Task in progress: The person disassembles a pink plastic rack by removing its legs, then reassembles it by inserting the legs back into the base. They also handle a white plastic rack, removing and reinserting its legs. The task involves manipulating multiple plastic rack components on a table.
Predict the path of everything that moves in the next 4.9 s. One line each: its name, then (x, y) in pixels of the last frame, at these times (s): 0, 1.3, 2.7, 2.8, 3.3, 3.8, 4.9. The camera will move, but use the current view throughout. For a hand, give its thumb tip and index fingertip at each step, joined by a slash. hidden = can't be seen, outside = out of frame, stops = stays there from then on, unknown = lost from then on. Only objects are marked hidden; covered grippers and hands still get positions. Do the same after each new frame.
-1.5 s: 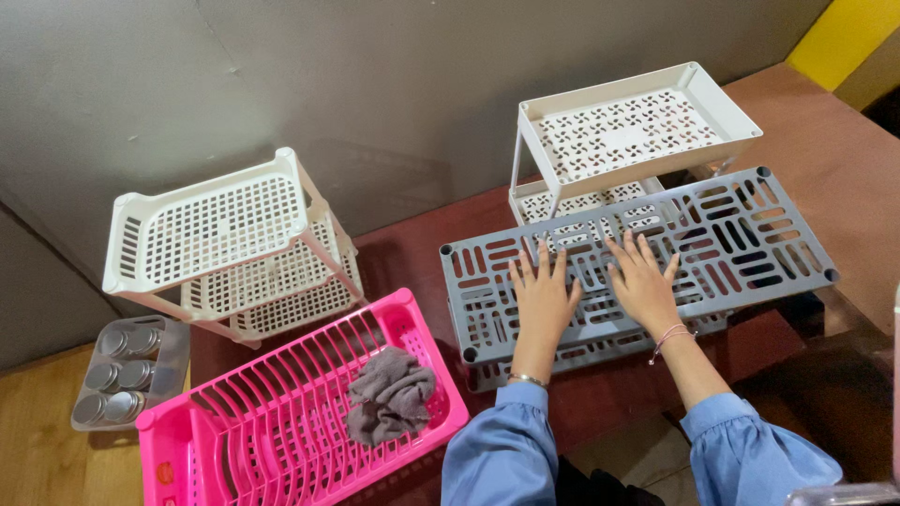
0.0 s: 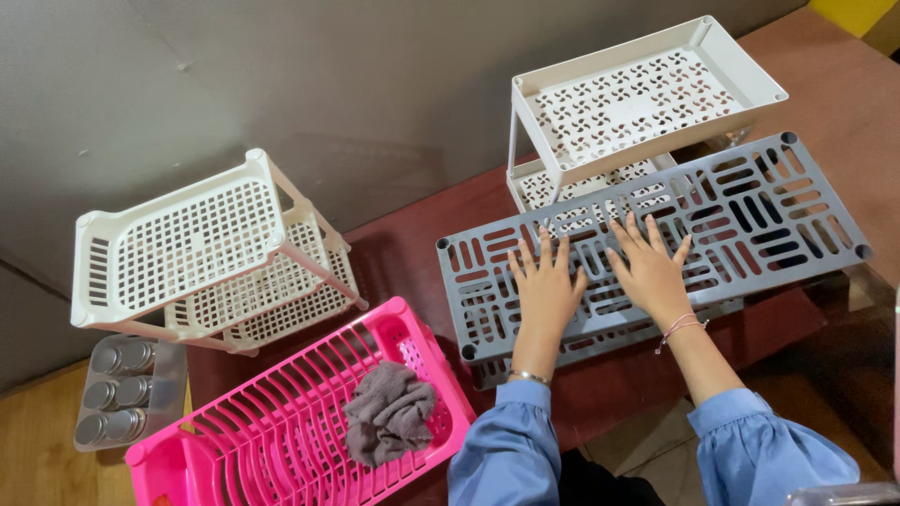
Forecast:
pink plastic dish rack: (302, 419) (302, 419) (302, 419) (302, 419) (302, 419) (302, 419) (299, 438)
grey cloth: (390, 413) (390, 413) (390, 413) (390, 413) (402, 386) (392, 280) (406, 283)
left hand: (581, 269)/(563, 235) (570, 262)/(553, 234) (555, 363)/(550, 311) (522, 357)/(507, 302) (436, 363)/(425, 333) (434, 281)/(436, 263) (477, 442)/(411, 380)
right hand: (609, 253)/(613, 221) (592, 262)/(613, 220) (630, 266)/(637, 248) (623, 276)/(629, 252) (576, 321)/(574, 281) (562, 330)/(555, 294) (599, 326)/(561, 313)

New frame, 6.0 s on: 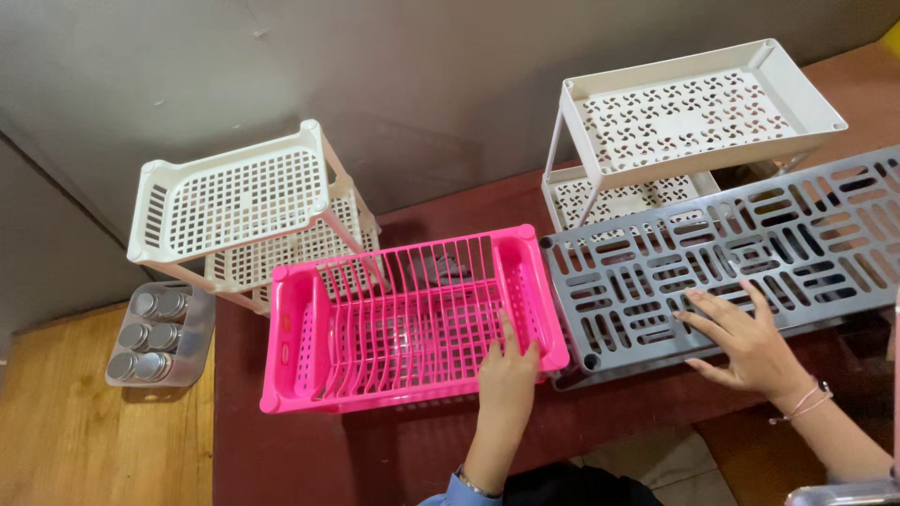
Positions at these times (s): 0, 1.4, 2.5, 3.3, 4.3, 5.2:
left hand: (526, 355)/(525, 342) (553, 378)/(536, 316) (527, 327)/(517, 321) (492, 239)/(465, 202) (484, 238)/(463, 242) (482, 237)/(461, 242)
right hand: (687, 357)/(680, 310) (562, 342)/(584, 356) (530, 302)/(526, 291) (517, 222)/(538, 217) (525, 232)/(528, 219) (526, 235)/(523, 219)

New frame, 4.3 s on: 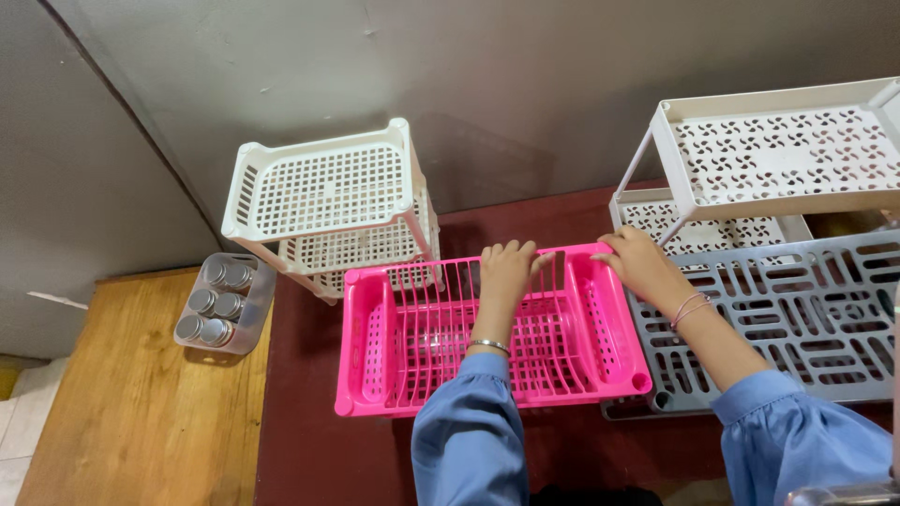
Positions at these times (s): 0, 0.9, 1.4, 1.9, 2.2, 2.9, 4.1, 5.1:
white three-tier lattice rack: (335, 211) (335, 211) (335, 211) (335, 211) (335, 211) (335, 211) (313, 222) (309, 219)
left hand: (552, 256)/(528, 256) (550, 255)/(527, 256) (551, 255)/(527, 253) (549, 252)/(525, 251) (549, 253)/(523, 252) (536, 244)/(527, 239) (368, 283)/(360, 278) (367, 277)/(355, 287)
right hand: (597, 255)/(600, 242) (598, 258)/(595, 241) (589, 313)/(587, 290) (594, 284)/(612, 238) (599, 287)/(611, 240) (601, 290)/(613, 241) (606, 272)/(610, 241) (605, 272)/(609, 239)

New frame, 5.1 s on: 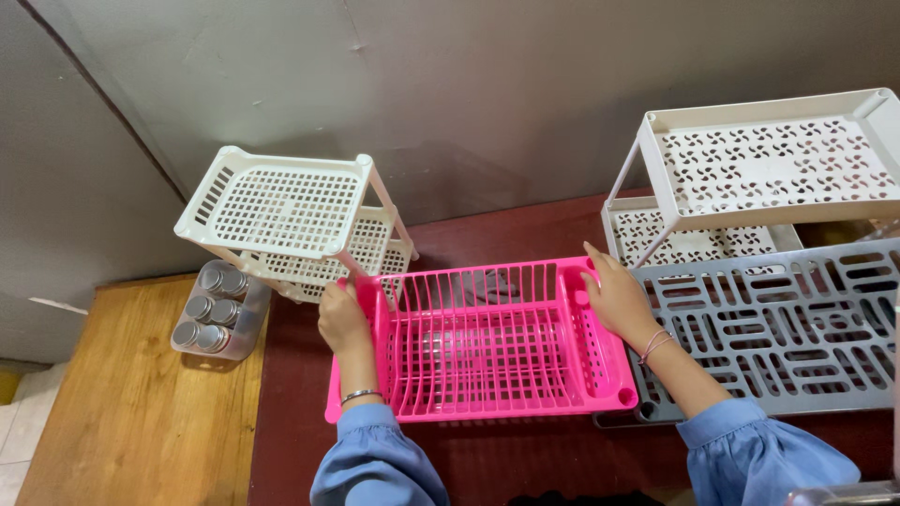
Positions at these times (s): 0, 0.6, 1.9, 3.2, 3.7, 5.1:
left hand: (351, 282)/(339, 292) (433, 264)/(420, 260) (342, 390)/(322, 419) (331, 385)/(320, 410) (334, 389)/(320, 406) (328, 384)/(311, 406)
right hand: (584, 276)/(587, 243) (583, 272)/(587, 241) (587, 268)/(585, 243) (565, 358)/(589, 302) (568, 357)/(590, 304) (563, 357)/(582, 309)

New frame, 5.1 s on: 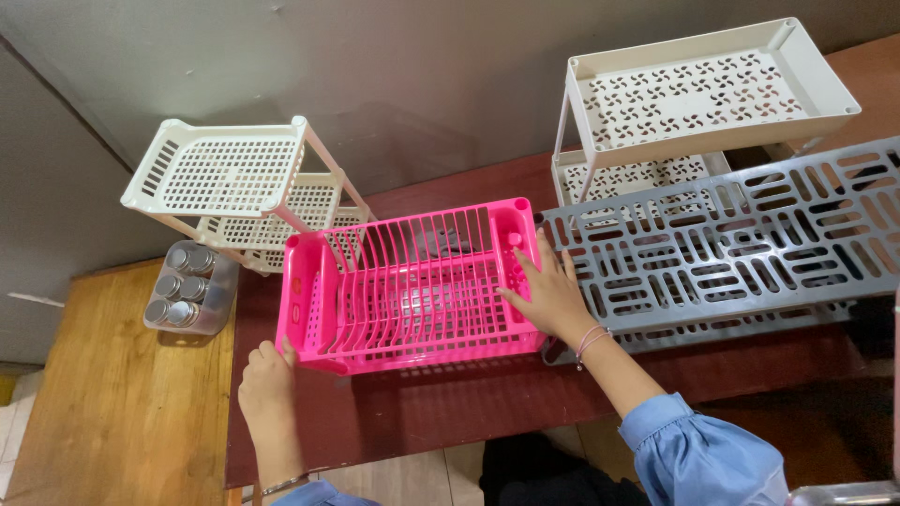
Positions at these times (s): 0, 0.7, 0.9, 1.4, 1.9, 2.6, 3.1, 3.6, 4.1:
pink plastic dish rack: (412, 285) (413, 290) (413, 289) (420, 289) (417, 290) (414, 288) (386, 282) stops
left hand: (285, 340)/(269, 361) (398, 277)/(379, 279) (490, 269)/(481, 250) (490, 304)/(495, 275) (502, 286)/(508, 275) (518, 325)/(522, 314) (478, 334)/(477, 321) (478, 328)/(475, 323) (491, 333)/(481, 323)
right hand: (500, 292)/(518, 247) (505, 290)/(524, 239) (526, 268)/(538, 231) (546, 259)/(551, 239) (542, 261)/(547, 241) (542, 339)/(556, 345) (496, 326)/(497, 315) (502, 327)/(503, 317) (507, 328)/(509, 323)

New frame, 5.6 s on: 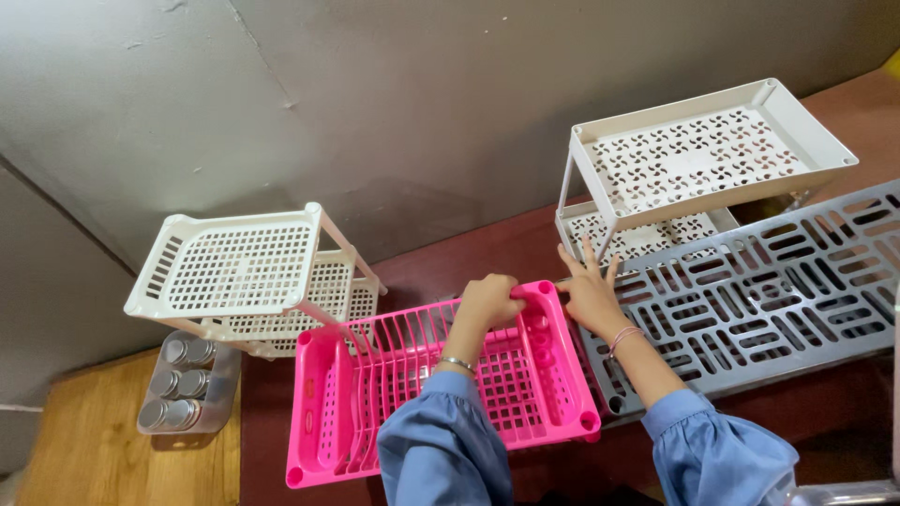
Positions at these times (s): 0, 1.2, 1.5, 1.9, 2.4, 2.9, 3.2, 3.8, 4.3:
pink plastic dish rack: (443, 382) (408, 383) (429, 383) (435, 376) (417, 381) (414, 389) (426, 388) (442, 453) outside
left hand: (525, 302)/(517, 295) (475, 291)/(466, 291) (502, 286)/(493, 283) (481, 293)/(471, 277) (326, 387)/(298, 369) (263, 430)/(272, 416) (269, 428)/(296, 406) (266, 467)/(293, 447) outside
right hand: (563, 301)/(550, 294) (511, 289)/(498, 275) (547, 291)/(537, 280) (543, 321)/(546, 308) (532, 367)/(538, 327) (548, 426)/(550, 397) (568, 438)/(550, 420) outside outside

